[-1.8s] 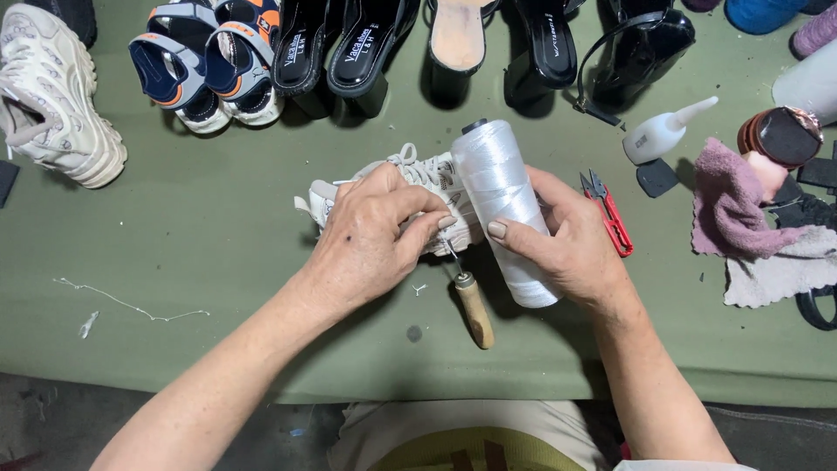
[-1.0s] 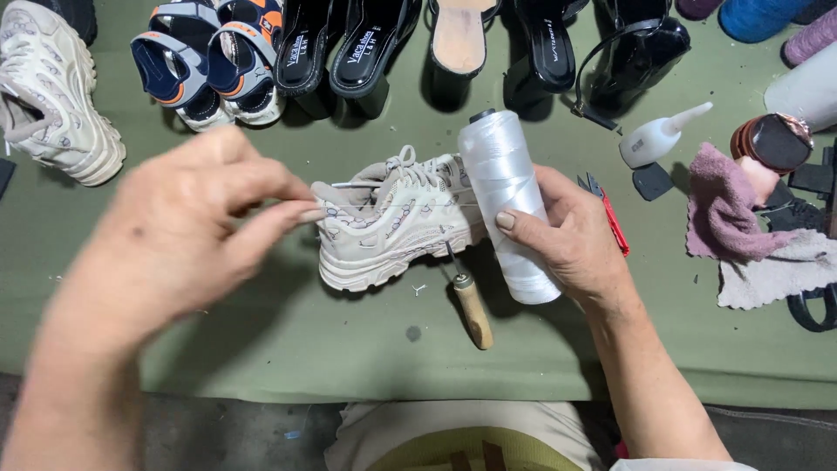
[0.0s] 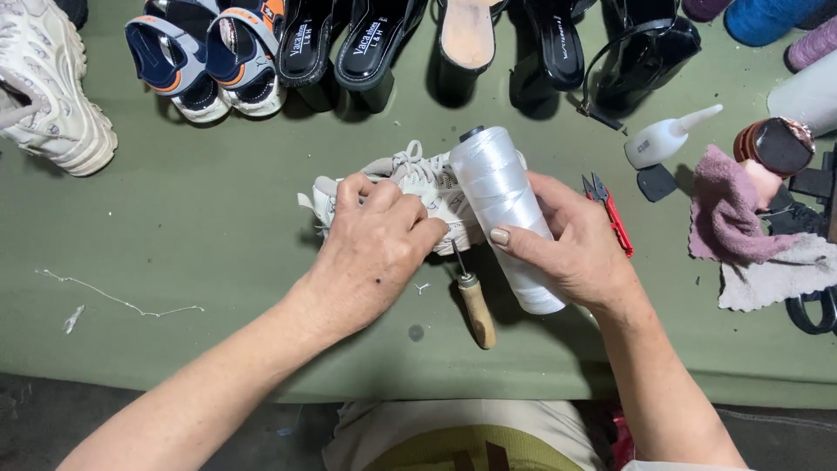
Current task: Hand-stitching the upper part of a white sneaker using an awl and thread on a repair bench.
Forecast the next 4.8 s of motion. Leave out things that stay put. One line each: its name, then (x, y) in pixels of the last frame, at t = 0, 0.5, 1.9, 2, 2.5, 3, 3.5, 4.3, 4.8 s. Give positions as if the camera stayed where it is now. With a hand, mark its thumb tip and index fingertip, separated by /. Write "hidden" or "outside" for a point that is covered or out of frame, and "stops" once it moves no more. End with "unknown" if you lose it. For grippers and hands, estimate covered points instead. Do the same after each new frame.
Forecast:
white thread spool: (507, 220) (508, 220) (558, 249) (558, 249) (558, 249) (558, 249) (558, 249) (615, 297) (571, 236)
left hand: (401, 218)/(417, 242) (400, 231)/(411, 251) (424, 272)/(424, 189) (425, 268)/(424, 189) (422, 271)/(424, 190) (418, 269)/(423, 196) (430, 266)/(421, 203) (554, 334)/(562, 255) (429, 231)/(438, 220)
right hand: (497, 233)/(493, 185) (497, 232)/(493, 183) (454, 318)/(494, 289) (449, 318)/(487, 307) (454, 307)/(483, 316) (452, 301)/(479, 314) (490, 318)/(497, 285) (635, 321)/(594, 280) (566, 244)/(542, 212)

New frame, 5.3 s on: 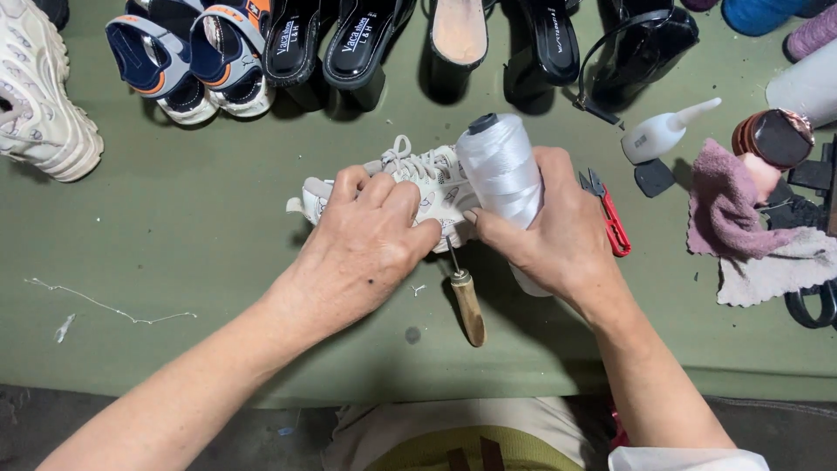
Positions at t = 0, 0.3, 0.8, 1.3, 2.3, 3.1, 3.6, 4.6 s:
white thread spool: (506, 190) (484, 172) (477, 159) (480, 155) (444, 140) (486, 155) (489, 162) (469, 131)
wooden-handled awl: (467, 302) (467, 302) (467, 302) (467, 302) (467, 302) (468, 306) (467, 319) (468, 341)
white sneaker with purple pattern: (413, 203) (415, 202) (414, 215) (407, 226) (407, 226) (407, 231) (409, 232) (416, 229)
left hand: (394, 214)/(405, 243) (402, 215)/(405, 234) (387, 181)/(398, 207) (416, 171)/(408, 173) (416, 163)/(402, 164) (413, 167)/(408, 162) (416, 172)/(414, 165) (412, 162)/(411, 162)
right hand: (483, 220)/(521, 171) (472, 224)/(510, 169) (467, 214)/(492, 163) (454, 181)/(473, 126) (437, 180)/(439, 123) (461, 284)/(444, 284) (460, 303)/(449, 298) (460, 321)/(443, 317)

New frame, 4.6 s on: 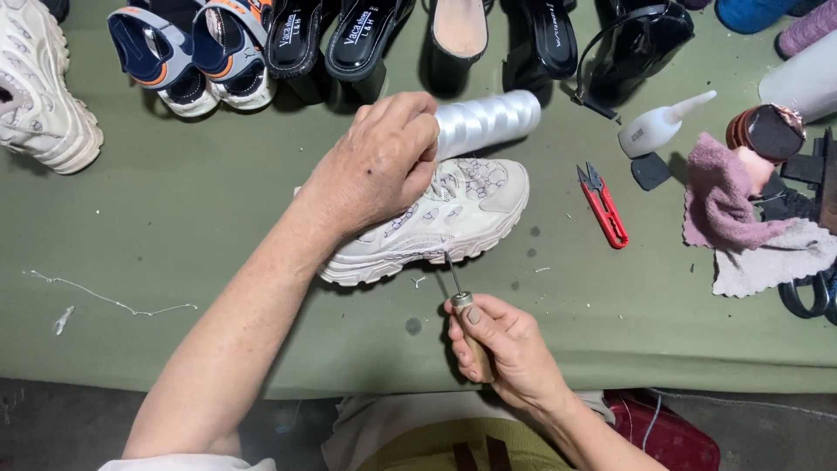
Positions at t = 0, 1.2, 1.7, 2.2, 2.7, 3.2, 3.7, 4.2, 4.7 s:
wooden-handled awl: (472, 330) (465, 306) (457, 284) (455, 313) (450, 322) (453, 311) (471, 302) (476, 286) (470, 296)
white sneaker with purple pattern: (421, 220) (427, 203) (431, 209) (430, 219) (430, 226) (430, 227) (429, 208) stops
left hand: (417, 154)/(417, 153) (410, 189)/(410, 190) (413, 173)/(408, 171) (410, 162)/(407, 167) (409, 161)/(406, 169) (409, 158)/(410, 168) (428, 246)/(429, 229) (443, 231)/(433, 227) (403, 229)/(425, 222)
right hand: (464, 313)/(446, 309) (458, 286)/(437, 289) (449, 278)/(435, 273) (458, 283)/(429, 286) (449, 294)/(426, 294) (438, 304)/(436, 300) (471, 267)/(443, 267) (463, 284)/(476, 258) (473, 269)/(442, 275)

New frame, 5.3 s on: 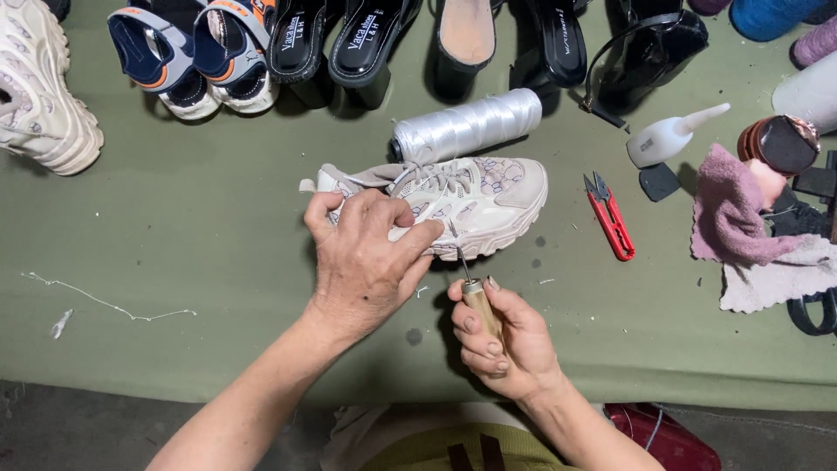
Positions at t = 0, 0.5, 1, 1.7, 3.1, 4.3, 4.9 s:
wooden-handled awl: (481, 309) (477, 310) (478, 309) (475, 325) (480, 323) (486, 315) (484, 307)
white sneaker with purple pattern: (433, 212) (435, 212) (436, 212) (452, 209) (452, 209) (452, 209) (425, 205)
left hand: (416, 234)/(433, 231) (415, 236)/(434, 233) (415, 236)/(436, 234) (430, 202)/(427, 202) (441, 248)/(435, 253) (412, 247)/(417, 261) (399, 252)/(417, 242)
right hand: (485, 284)/(457, 295) (471, 301)/(457, 286) (468, 305)/(465, 289) (474, 295)/(460, 295) (476, 291)/(461, 292) (481, 282)/(459, 284) (467, 280)/(448, 284)

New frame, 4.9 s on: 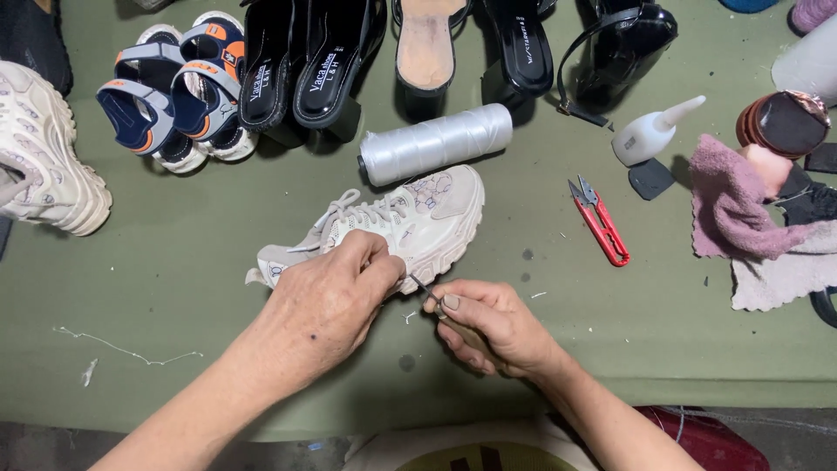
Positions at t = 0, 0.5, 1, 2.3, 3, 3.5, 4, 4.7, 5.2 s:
white sneaker with purple pattern: (383, 239) (384, 248) (384, 248) (397, 246) (401, 265) (401, 265) (401, 265) (395, 244) (393, 245)
left hand: (366, 286)/(381, 275) (339, 304)/(344, 306) (329, 244)/(328, 252) (401, 267)/(387, 274) (408, 231)/(393, 240) (425, 227)/(411, 235) (410, 261)/(402, 273) (381, 267)/(384, 272) (397, 288)/(384, 277)

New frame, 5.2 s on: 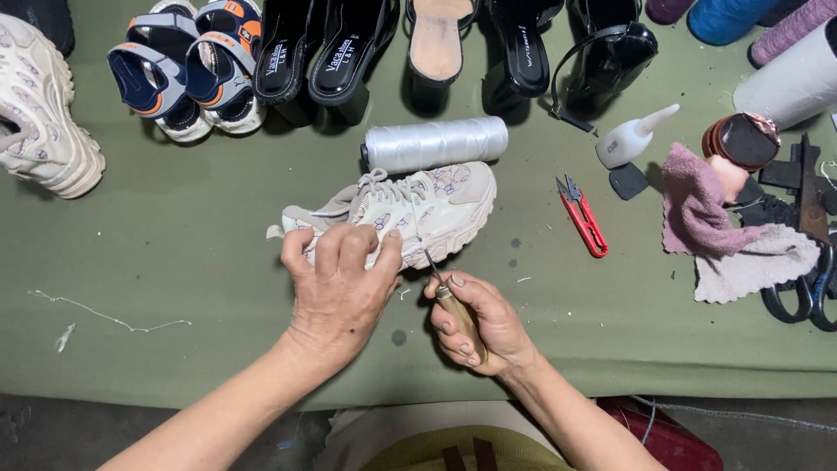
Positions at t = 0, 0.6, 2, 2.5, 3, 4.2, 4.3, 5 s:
wooden-handled awl: (458, 317) (450, 312) (527, 361) (508, 346) (554, 264) (588, 283) stops
white sneaker with purple pattern: (396, 220) (395, 220) (393, 212) (418, 213) stops
left hand: (398, 259)/(389, 245) (379, 270)/(385, 242) (377, 260)/(379, 224) (380, 228)/(410, 226) (403, 237)/(413, 231) (405, 237)/(415, 236) (401, 236)/(415, 233) (388, 232)/(415, 227)
right hand: (450, 278)/(427, 286) (443, 300)/(435, 289) (526, 353)/(508, 360) (509, 347)/(507, 351) (544, 279)/(555, 266) (482, 304)/(470, 296) (475, 308)/(465, 304) (468, 328)/(459, 320)

